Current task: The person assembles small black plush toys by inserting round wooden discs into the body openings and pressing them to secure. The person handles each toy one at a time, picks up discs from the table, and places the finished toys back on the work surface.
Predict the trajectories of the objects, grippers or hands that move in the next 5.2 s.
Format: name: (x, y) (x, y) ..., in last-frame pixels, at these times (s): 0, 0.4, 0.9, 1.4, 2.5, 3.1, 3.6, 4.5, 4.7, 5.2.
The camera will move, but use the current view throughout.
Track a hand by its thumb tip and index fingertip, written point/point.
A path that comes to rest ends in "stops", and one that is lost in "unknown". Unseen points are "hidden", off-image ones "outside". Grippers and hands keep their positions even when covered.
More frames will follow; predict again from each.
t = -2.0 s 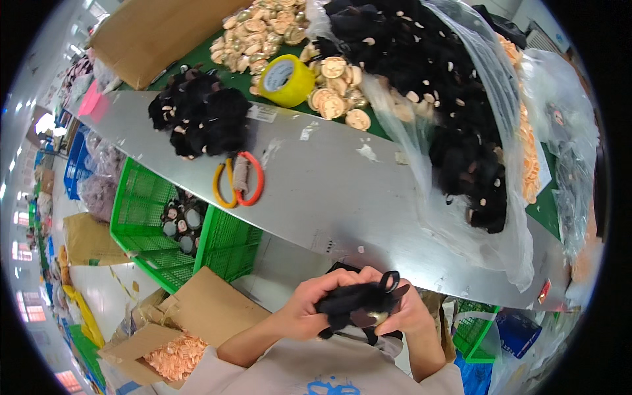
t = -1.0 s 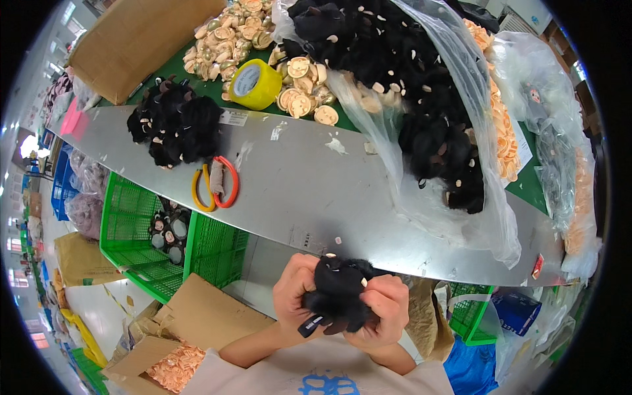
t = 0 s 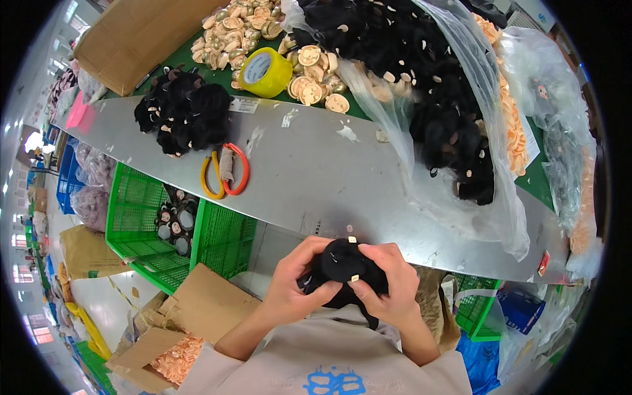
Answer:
black plush toy with brown horns: (344, 269) (373, 260) (336, 247) (331, 244) (340, 247) (344, 247) (356, 268) (375, 289) (375, 282) (384, 314)
beige slotted round disc: hidden hidden hidden hidden hidden (528, 187) (550, 234) (411, 289) (418, 283) (405, 296)
gold-domed beige round disc: hidden hidden hidden (533, 195) (522, 202) stops
left hand: (340, 283)/(342, 245) (364, 264)/(361, 235) (318, 259)/(322, 230) (313, 259)/(314, 226) (323, 258)/(319, 226) (326, 256)/(323, 226) (354, 277)/(359, 245) (384, 303)/(383, 281) (377, 297)/(375, 276) (382, 295)/(388, 289)
right hand: (349, 279)/(363, 248) (392, 274)/(411, 244) (500, 167)/(504, 168) (535, 179)/(537, 177) (529, 177)/(532, 174) (528, 187)/(530, 177) (545, 227)/(539, 213) (389, 302)/(413, 266) (403, 300)/(414, 262) (414, 278)/(401, 269)

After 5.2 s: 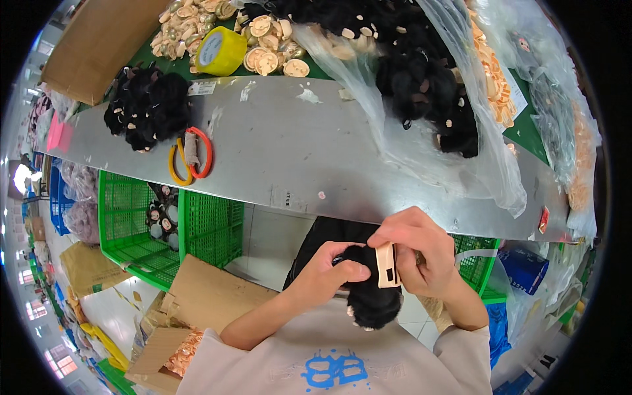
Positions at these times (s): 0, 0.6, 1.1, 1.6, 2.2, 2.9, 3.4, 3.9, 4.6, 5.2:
black plush toy with brown horns: (369, 286) (350, 276) (339, 243) (331, 219) (314, 212) (316, 208) (320, 206) (246, 162) hidden hidden
beige slotted round disc: (387, 265) (364, 259) (367, 250) (344, 226) (325, 206) (328, 211) (325, 213) hidden hidden hidden
gold-domed beige round disc: (512, 149) (512, 149) (512, 149) (512, 149) (512, 149) (512, 149) (512, 149) (512, 149) (512, 149) (541, 182)
left hand: (364, 265)/(372, 257) (358, 278)/(362, 256) (353, 249)/(334, 213) (321, 219)/(319, 215) (311, 213)/(296, 215) (313, 201)/(302, 197) (311, 205)/(301, 203) (219, 145)/(211, 148) (189, 124)/(178, 103) (378, 189)/(389, 169)
right hand: (397, 244)/(377, 235) (361, 238)/(362, 233) (385, 200)/(372, 231) (334, 226)/(363, 227) (342, 205)/(351, 214) (317, 234)/(328, 181) (316, 225)/(334, 191) (347, 201)/(356, 174) (531, 178)/(527, 175) (551, 178)/(542, 166)

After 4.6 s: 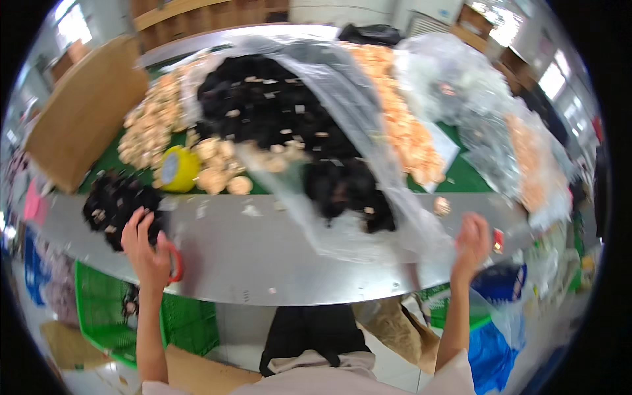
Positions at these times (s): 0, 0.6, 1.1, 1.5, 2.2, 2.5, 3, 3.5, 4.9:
black plush toy with brown horns: (377, 212) (377, 212) (333, 272) (300, 299) (280, 317) (281, 324) (259, 324) (263, 324) (258, 334)
gold-domed beige round disc: (441, 205) (474, 224) (384, 314) (331, 317) (307, 335) (315, 319) (323, 309) (306, 331) (303, 324)
left hand: (159, 235)/(148, 216) (315, 279)/(321, 263) (318, 280)/(326, 266) (283, 329)/(281, 324) (285, 325)/(279, 295) (269, 320)/(270, 298) (253, 323)/(259, 303) (269, 322)/(270, 302) (272, 336)/(273, 317)
right hand: (465, 224)/(460, 223) (484, 216)/(474, 209) (389, 299)/(372, 302) (324, 291)/(310, 286) (294, 327)/(295, 315) (296, 315)/(300, 306) (326, 309)/(324, 288) (301, 338)/(307, 305) (296, 316)/(293, 308)

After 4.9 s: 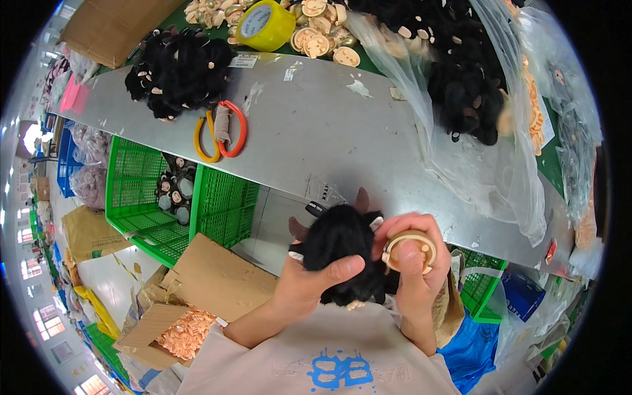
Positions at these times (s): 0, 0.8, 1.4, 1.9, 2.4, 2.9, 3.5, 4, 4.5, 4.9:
black plush toy with brown horns: (342, 252) (338, 257) (351, 256) (350, 255) (352, 253) (348, 245) (351, 248) (356, 255) (349, 247) (349, 248)
gold-domed beige round disc: (409, 253) (380, 216) (398, 210) (402, 207) (404, 206) (415, 229) (400, 257) (405, 259) (416, 268) (402, 261)
left hand: (359, 259)/(360, 230) (365, 264)/(356, 242) (360, 253)/(363, 235) (333, 235)/(355, 225) (339, 236)/(356, 224) (355, 243)/(356, 230) (361, 249)/(359, 221) (351, 242)/(362, 222) (351, 236)/(360, 222) (349, 244)/(358, 222)
right hand: (403, 239)/(395, 227) (357, 208)/(364, 204) (370, 192)/(381, 192) (377, 187)/(386, 191) (381, 184)/(388, 187) (410, 212)/(393, 210) (370, 257)/(378, 253) (374, 260)/(384, 257) (435, 264)/(419, 224) (394, 249)/(384, 238)

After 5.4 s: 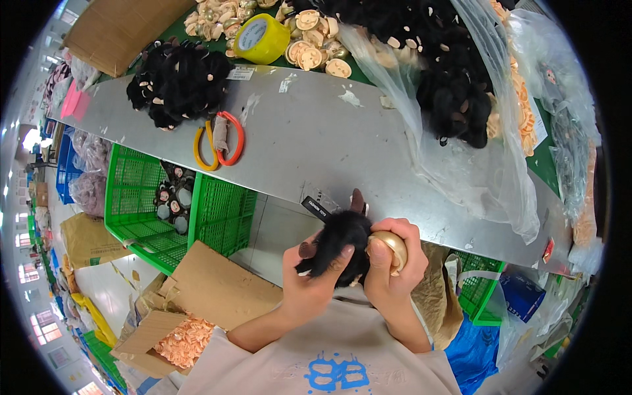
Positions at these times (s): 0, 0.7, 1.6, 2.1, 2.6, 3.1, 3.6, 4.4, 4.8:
black plush toy with brown horns: (339, 245) (341, 252) (350, 259) (352, 243) (349, 246) (359, 240) (339, 237) (335, 258) (342, 265)
gold-domed beige round disc: (388, 252) (380, 251) (383, 235) (382, 246) (375, 249) (388, 229) (365, 233) (352, 274) (345, 287)
left hand: (346, 248)/(344, 234) (343, 249)/(347, 242) (355, 272)/(361, 262) (361, 246)/(363, 228) (355, 243)/(358, 231) (361, 238)/(357, 222) (351, 239)/(343, 222) (328, 270)/(336, 244) (325, 274)/(336, 251)
right hand: (365, 238)/(378, 226) (349, 258)/(369, 228) (369, 249)/(371, 215) (372, 260)/(384, 222) (357, 260)/(375, 223) (368, 223)/(387, 199) (374, 235)/(368, 200) (358, 297)/(339, 237) (336, 304)/(350, 266)

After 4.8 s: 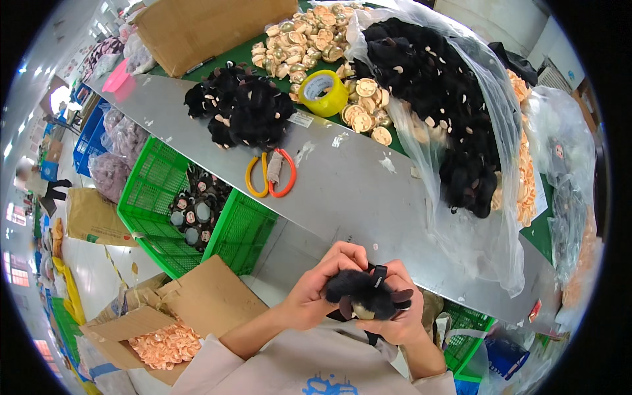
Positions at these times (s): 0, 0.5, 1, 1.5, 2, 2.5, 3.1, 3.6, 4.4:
black plush toy with brown horns: (363, 293) (350, 327) (365, 335) (372, 307) (369, 297) (379, 317) (384, 283) (380, 295) (382, 296)
left hand: (349, 298)/(363, 280) (343, 324)/(343, 315) (355, 329)/(353, 319) (365, 308)/(354, 301) (379, 302)/(350, 291) (376, 314)/(378, 303) (387, 292)/(384, 261) (378, 293)/(368, 291) (374, 292)/(386, 275)
right hand: (351, 326)/(368, 296) (347, 341)/(362, 330) (362, 346)/(372, 336) (361, 316)/(385, 307) (354, 322)/(379, 310) (371, 309)/(392, 289) (379, 293)/(405, 257) (378, 303)/(394, 260) (391, 300)/(377, 277)

